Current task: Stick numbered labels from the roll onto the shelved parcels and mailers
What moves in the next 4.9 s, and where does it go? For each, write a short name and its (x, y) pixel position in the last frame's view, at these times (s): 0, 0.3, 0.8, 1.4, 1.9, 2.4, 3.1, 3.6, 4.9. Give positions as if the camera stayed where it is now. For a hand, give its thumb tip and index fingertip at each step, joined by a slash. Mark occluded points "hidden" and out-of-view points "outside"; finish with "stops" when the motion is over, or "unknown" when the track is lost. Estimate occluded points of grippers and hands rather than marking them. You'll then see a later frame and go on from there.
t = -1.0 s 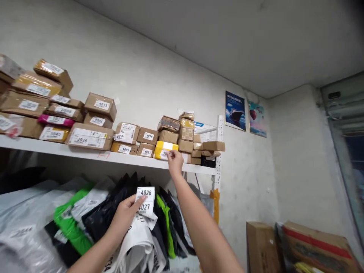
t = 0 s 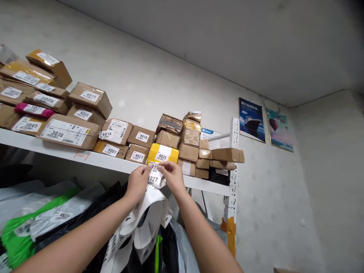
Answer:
long white strip of numbered labels: (143, 218) (145, 209) (136, 205) (146, 199) (137, 189) (129, 195) (120, 212) (162, 225) (166, 236)
white label 4026: (154, 167) (164, 143) (167, 140) stops
white label 4027: (153, 180) (153, 171) (153, 158) (157, 149) (169, 123) stops
white label 4028: hidden (157, 171) (153, 170) (158, 159) (150, 145) (143, 153) (139, 159) (174, 170) (184, 166)
white label 4029: hidden hidden hidden hidden (149, 155) (141, 164) (137, 173) (175, 181) hidden
left hand: (157, 165)/(152, 174) (164, 160)/(160, 165) (154, 156)/(153, 165) (161, 148)/(159, 152) (152, 146)/(151, 152) (144, 154)/(143, 163) (140, 162)/(138, 173) (177, 171)/(174, 174) (180, 184)/(173, 192)
right hand: (158, 164)/(158, 165) (168, 141)/(166, 142) (165, 140)/(164, 140) (162, 146)/(161, 147) (172, 122)/(172, 121) (165, 122)/(173, 115) (141, 146)/(143, 149) (179, 169)/(177, 168) (187, 164)/(185, 163)

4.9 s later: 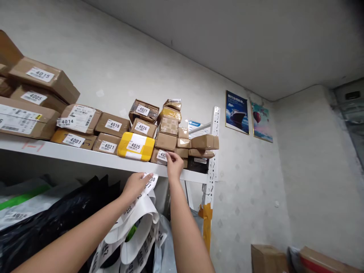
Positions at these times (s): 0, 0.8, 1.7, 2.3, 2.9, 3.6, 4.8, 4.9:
long white strip of numbered labels: (135, 226) (136, 222) (137, 206) (134, 207) (140, 210) (147, 205) (141, 198) (141, 198)
white label 4029: hidden (151, 170) (158, 148) (165, 142) stops
white label 4030: hidden (151, 184) (155, 157) (150, 157) (156, 157) (160, 155) (170, 129) (170, 128)
white label 4031: hidden hidden (152, 167) (147, 167) (154, 169) (158, 167) (156, 151) (156, 150)
white label 4032: hidden hidden (148, 179) (144, 179) (150, 182) (155, 180) (153, 163) (154, 163)
white label 4033: hidden hidden (143, 193) (139, 192) (146, 197) (151, 193) (148, 176) (149, 176)
white label 4034: hidden hidden (137, 208) (134, 206) (141, 211) (147, 207) (144, 189) (145, 188)
white label 4035: hidden hidden hidden (127, 222) (136, 227) (142, 224) (139, 204) (140, 202)
white label 4036: hidden hidden hidden (121, 240) (131, 244) hidden (134, 219) (135, 218)
left hand: (155, 173)/(148, 182) (157, 171)/(154, 172) (157, 157)/(156, 163) (146, 158)/(146, 169) (153, 159)/(154, 162) (159, 153)/(156, 161) (152, 141)/(149, 153) (151, 140)/(150, 152)
right hand: (165, 153)/(164, 153) (154, 166)/(155, 163) (162, 144)/(161, 145) (168, 140)/(167, 138) (158, 153)/(158, 152) (177, 127)/(175, 131) (166, 128)/(167, 130) (160, 132)/(158, 136)

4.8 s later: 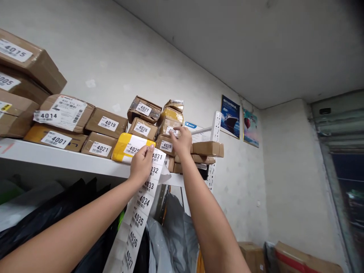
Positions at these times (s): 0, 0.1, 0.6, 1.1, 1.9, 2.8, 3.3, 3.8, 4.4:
long white strip of numbered labels: (140, 212) (140, 213) (152, 215) (158, 197) (130, 205) (142, 222) (100, 199) (90, 185) (90, 181)
white label 4031: (158, 157) (159, 156) (163, 151) (178, 115) (171, 117) stops
white label 4032: (154, 171) (155, 170) (163, 164) (163, 147) (145, 162) (156, 162) (182, 116) (173, 105) (180, 98)
white label 4033: (148, 186) (150, 185) (160, 179) (162, 159) (141, 183) (156, 178) (121, 155) (104, 160) (103, 162)
white label 4034: (144, 202) (145, 201) (156, 196) (161, 175) (131, 205) (151, 196) (113, 172) (98, 174) (96, 176)
white label 4035: (138, 220) (139, 218) (152, 214) (159, 194) (120, 230) (144, 219) (104, 194) (91, 190) (88, 192)
white label 4036: (133, 240) (133, 239) (149, 234) (158, 215) hidden (137, 243) (94, 220) (84, 206) hidden
white label 4037: (128, 260) (128, 260) (145, 254) (158, 233) hidden (131, 267) hidden hidden hidden
left hand: (153, 146)/(149, 158) (153, 144)/(151, 157) (165, 150)/(158, 158) (160, 144)/(157, 155) (147, 159)/(147, 165) (157, 160)/(153, 165) (114, 157)/(112, 161) (94, 158)/(89, 164) (91, 160)/(91, 165)
right hand: (168, 131)/(169, 132) (164, 136)/(160, 140) (168, 147)/(169, 148) (180, 114)/(180, 113) (180, 120)/(181, 113) (163, 160)/(165, 159) (188, 115)/(186, 114) (175, 104)/(177, 103) (170, 103)/(184, 96)

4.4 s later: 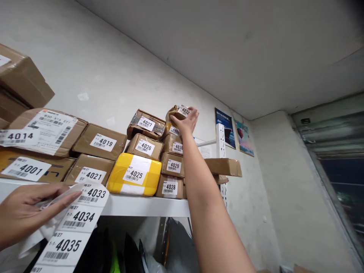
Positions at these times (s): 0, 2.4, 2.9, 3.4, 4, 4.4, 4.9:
long white strip of numbered labels: (71, 227) hidden hidden (74, 239) hidden hidden hidden
small crumpled brown taped parcel: (179, 113) (174, 116) (175, 116) (155, 108) stops
white label 4032: (184, 111) (178, 114) (180, 115) (161, 108) (158, 106) stops
white label 4033: (93, 194) hidden hidden (96, 199) outside outside outside
white label 4034: (81, 218) hidden hidden (85, 224) outside outside hidden
white label 4035: (65, 248) hidden hidden (70, 253) outside hidden hidden
right hand: (173, 116)/(187, 109) (179, 123)/(181, 115) (178, 120)/(182, 113) (159, 114)/(161, 105) outside outside outside

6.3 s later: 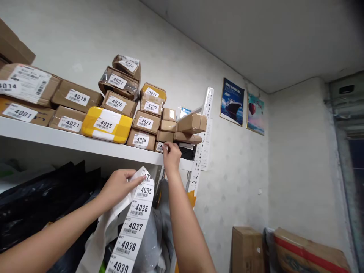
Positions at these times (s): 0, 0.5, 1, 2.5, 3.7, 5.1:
long white strip of numbered labels: (132, 224) (136, 218) (133, 213) (139, 212) (140, 206) (134, 202)
white label 4034: (147, 178) (151, 175) (149, 163) (162, 137) stops
white label 4035: (144, 192) (149, 188) (146, 178) (153, 169) (153, 158) (168, 126)
white label 4036: (140, 209) (145, 205) (142, 194) (152, 184) (153, 170) (154, 154)
white label 4037: (134, 227) (141, 222) (138, 211) (148, 199) (150, 181) (148, 169)
white label 4038: (127, 246) (134, 240) (133, 228) (143, 215) (147, 194) (143, 184)
left hand: (146, 176)/(131, 186) (151, 174)/(142, 183) (145, 164)/(141, 173) (151, 168)/(147, 176) (154, 153)/(152, 154) (144, 148)/(144, 158)
right hand: (164, 145)/(162, 144) (163, 144)/(168, 142) (154, 157)/(151, 155) (168, 135)/(164, 136) (156, 153)/(155, 154) (158, 140)/(153, 140)

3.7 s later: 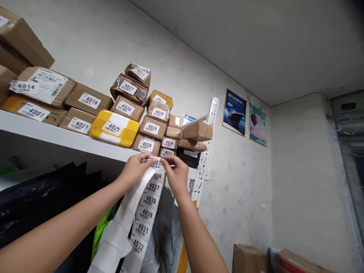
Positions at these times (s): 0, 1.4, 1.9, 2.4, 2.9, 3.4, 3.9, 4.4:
long white strip of numbered labels: (142, 214) (137, 209) (149, 202) (143, 203) (141, 202) (166, 217) (173, 215) (176, 215)
white label 4035: (158, 163) (174, 132) stops
white label 4036: (156, 176) (158, 159) (166, 151) (172, 121) (173, 120) stops
white label 4037: (154, 187) (152, 174) (163, 163) (160, 158) (155, 153) (177, 179) (181, 174) (187, 160)
white label 4038: (150, 201) (147, 191) (161, 176) (156, 173) (153, 167) (174, 193) (179, 187) (182, 176)
left hand: (159, 158)/(157, 160) (150, 153)/(148, 163) (166, 158)/(159, 162) (157, 165)/(151, 172) (152, 161)/(149, 167) (177, 181)/(176, 186) (182, 172)/(175, 178) (181, 180)/(174, 183)
right hand: (161, 158)/(160, 160) (164, 145)/(159, 146) (174, 146)/(170, 147) (179, 118)/(173, 115) (178, 124)/(175, 116) (180, 179)/(180, 180) (184, 172)/(184, 172) (190, 158)/(189, 154)

